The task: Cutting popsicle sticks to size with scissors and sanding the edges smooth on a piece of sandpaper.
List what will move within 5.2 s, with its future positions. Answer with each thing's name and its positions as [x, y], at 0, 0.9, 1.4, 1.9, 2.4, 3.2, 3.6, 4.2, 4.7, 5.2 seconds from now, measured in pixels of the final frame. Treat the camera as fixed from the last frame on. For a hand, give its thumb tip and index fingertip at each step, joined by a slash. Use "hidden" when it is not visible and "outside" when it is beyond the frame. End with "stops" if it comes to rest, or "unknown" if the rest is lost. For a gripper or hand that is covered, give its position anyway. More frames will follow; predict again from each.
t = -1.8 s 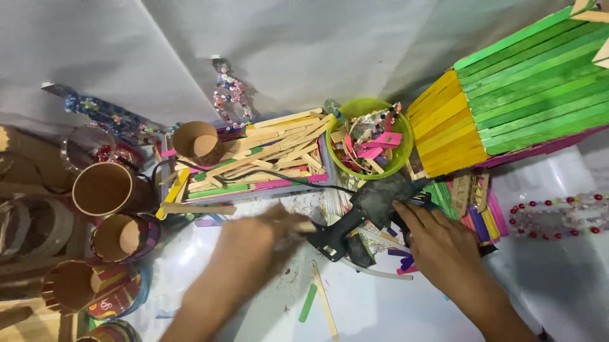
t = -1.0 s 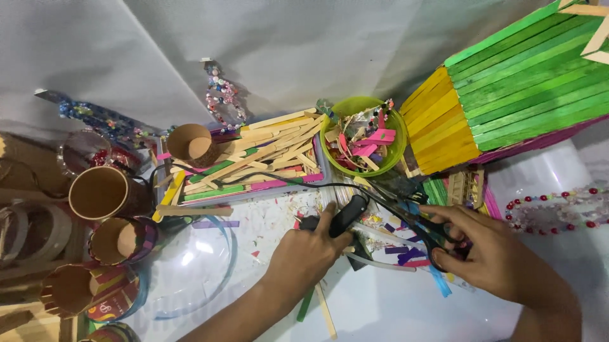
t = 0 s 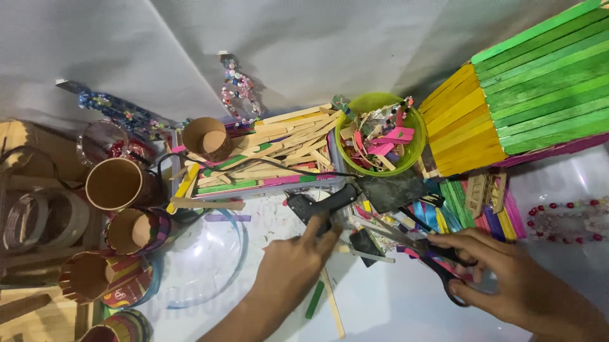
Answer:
black-handled scissors: [419, 247] [349, 245] [349, 240] [349, 240] [347, 238] [348, 240] [349, 241] [348, 240] [399, 172] [361, 240]
plain wooden popsicle stick: [340, 248] [315, 230] [318, 225] [319, 225] [318, 223] [321, 225] [322, 227] [320, 224] [319, 221] [324, 227]
left hand: [313, 248]/[336, 223] [319, 233]/[329, 236] [319, 229]/[333, 227] [319, 230]/[336, 225] [318, 227]/[338, 225] [320, 227]/[336, 225] [319, 230]/[337, 226] [315, 227]/[337, 219] [320, 225]/[344, 203] [325, 230]/[343, 222]
right hand: [452, 289]/[430, 235] [363, 297]/[352, 226] [362, 288]/[353, 218] [360, 287]/[349, 218] [354, 287]/[346, 216] [355, 286]/[348, 219] [355, 291]/[350, 221] [349, 282]/[346, 217] [394, 204]/[409, 151] [375, 289]/[365, 228]

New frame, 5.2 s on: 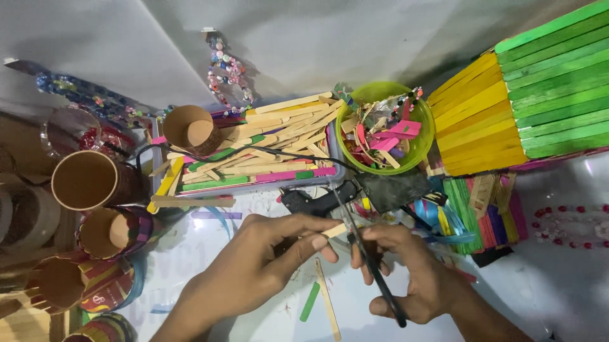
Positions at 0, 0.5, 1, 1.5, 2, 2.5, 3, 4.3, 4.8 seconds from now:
black-handled scissors: [362, 247] [350, 247] [349, 245] [347, 243] [347, 243] [346, 243] [347, 246] [394, 213] [391, 218]
plain wooden popsicle stick: [323, 236] [319, 230] [317, 227] [316, 227] [317, 226] [315, 226] [318, 230] [313, 217] [317, 219]
left hand: [324, 240]/[344, 229] [319, 234]/[336, 225] [314, 231]/[334, 219] [314, 232]/[334, 217] [313, 230]/[332, 217] [312, 229]/[331, 217] [315, 235]/[334, 224] [312, 221]/[329, 199] [314, 214]/[311, 210]
right hand: [376, 301]/[366, 234] [360, 299]/[353, 236] [359, 299]/[353, 234] [355, 297]/[352, 232] [352, 292]/[350, 232] [351, 290]/[347, 230] [354, 291]/[350, 230] [396, 261]/[397, 178] [363, 270]/[368, 219]

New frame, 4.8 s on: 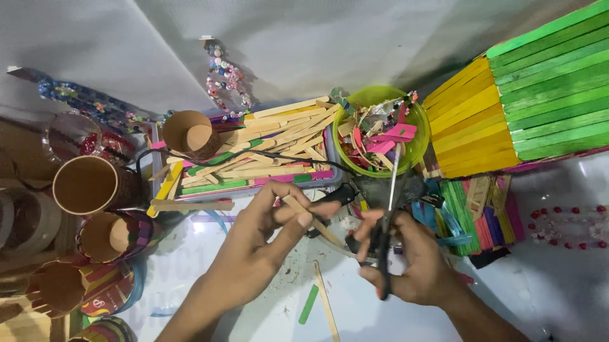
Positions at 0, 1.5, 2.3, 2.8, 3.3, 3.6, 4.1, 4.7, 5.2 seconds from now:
black-handled scissors: [387, 220] [387, 227] [427, 247] stops
plain wooden popsicle stick: [313, 221] [301, 300] [233, 295] [308, 258] [351, 283] [385, 251] [373, 259] [341, 269] [315, 277]
dark sandpaper sheet: [389, 191] [389, 191] [301, 266] [281, 272] [278, 264] [286, 268] [292, 261] [284, 258] [289, 263]
left hand: [310, 216]/[307, 212] [319, 270]/[319, 265] [184, 264]/[183, 262] [259, 258]/[252, 259] [306, 300]/[303, 290] [293, 297]/[291, 291] [296, 295]/[288, 291] [299, 287]/[293, 273] [310, 284]/[296, 251]
right hand: [360, 272]/[365, 221] [383, 238]/[391, 221] [305, 306]/[310, 312] [286, 304]/[290, 285] [322, 290]/[323, 290] [362, 253]/[360, 258] [344, 262]/[347, 258] [321, 270]/[327, 265] [301, 273]/[300, 269]

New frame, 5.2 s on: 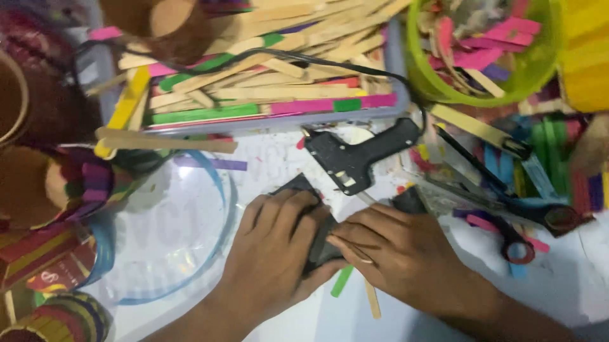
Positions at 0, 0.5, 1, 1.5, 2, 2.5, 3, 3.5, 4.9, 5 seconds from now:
plain wooden popsicle stick: [353, 249] [345, 247] [357, 251] [363, 255] [358, 255] [353, 256] [352, 250] [351, 257] [350, 176] [354, 181]
dark sandpaper sheet: [312, 228] [302, 223] [303, 220] [302, 221] [300, 220] [305, 222] [305, 222] [307, 223] [303, 230] [303, 230]
left hand: [347, 259]/[325, 213] [328, 248]/[317, 209] [330, 243]/[312, 210] [329, 246]/[311, 211] [326, 242]/[311, 209] [329, 246]/[312, 210] [330, 243]/[313, 212] [332, 246]/[314, 214] [303, 219]/[295, 222] [302, 225]/[302, 226]
right hand: [333, 244]/[332, 237] [323, 234]/[325, 233] [324, 235]/[328, 234] [328, 242]/[332, 240] [324, 234]/[339, 248] [327, 238]/[329, 238] [326, 235]/[329, 236] [327, 236]/[327, 237] [329, 258]/[321, 261] [318, 278]/[327, 257]

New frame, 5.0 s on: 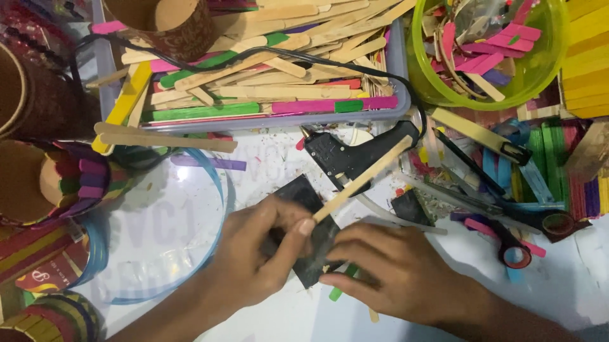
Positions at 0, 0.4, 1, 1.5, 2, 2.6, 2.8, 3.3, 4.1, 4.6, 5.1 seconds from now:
black-handled scissors: [492, 211] [492, 211] [492, 211] [492, 211] [492, 211] [492, 211] [492, 211] [486, 211] [525, 269] [453, 231] [442, 225]
plain wooden popsicle stick: [362, 181] [399, 216] [358, 263] [353, 259] [412, 230] [386, 243] [377, 251] [390, 244] [379, 226] [449, 223] [428, 207]
dark sandpaper sheet: [307, 231] [307, 231] [309, 225] [310, 223] [314, 227] [349, 262] stops
left hand: [306, 225]/[306, 226] [307, 230]/[303, 245] [324, 237]/[317, 228] [324, 238]/[313, 233] [346, 262]/[332, 241] [359, 277]/[357, 245] [372, 269]/[371, 256] [400, 248]/[388, 174] [384, 227]/[396, 172] [460, 229]/[475, 199] [431, 214]/[460, 194]
right hand: [321, 280]/[331, 258] [358, 235]/[351, 260] [333, 240]/[350, 256] [330, 239]/[361, 269] [382, 237]/[376, 260] [391, 238]/[391, 258] [408, 249]/[408, 216] [509, 250]/[495, 214] [524, 261]/[515, 274] [449, 312]/[464, 170] [452, 308]/[458, 192]

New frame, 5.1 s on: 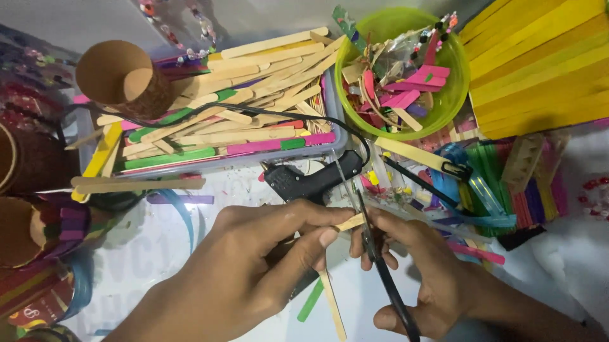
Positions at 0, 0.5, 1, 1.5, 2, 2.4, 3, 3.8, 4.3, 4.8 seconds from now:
black-handled scissors: [370, 242] [366, 238] [363, 238] [363, 239] [362, 237] [361, 235] [360, 234] [370, 231] [427, 136] [436, 191]
plain wooden popsicle stick: [329, 231] [330, 226] [327, 225] [328, 226] [328, 225] [326, 223] [326, 223] [337, 235] [334, 232] [332, 246]
left hand: [328, 237]/[357, 218] [321, 233]/[351, 213] [321, 234]/[346, 214] [317, 234]/[348, 214] [319, 231]/[349, 212] [316, 230]/[347, 208] [318, 231]/[347, 210] [329, 240]/[361, 216] [333, 238]/[367, 208] [335, 251]/[339, 229]
right hand: [381, 316]/[376, 213] [375, 310]/[373, 213] [367, 309]/[368, 209] [363, 313]/[368, 209] [360, 306]/[368, 211] [357, 299]/[367, 207] [362, 299]/[367, 209] [359, 280]/[375, 204] [417, 181]/[433, 110] [454, 236]/[460, 234]

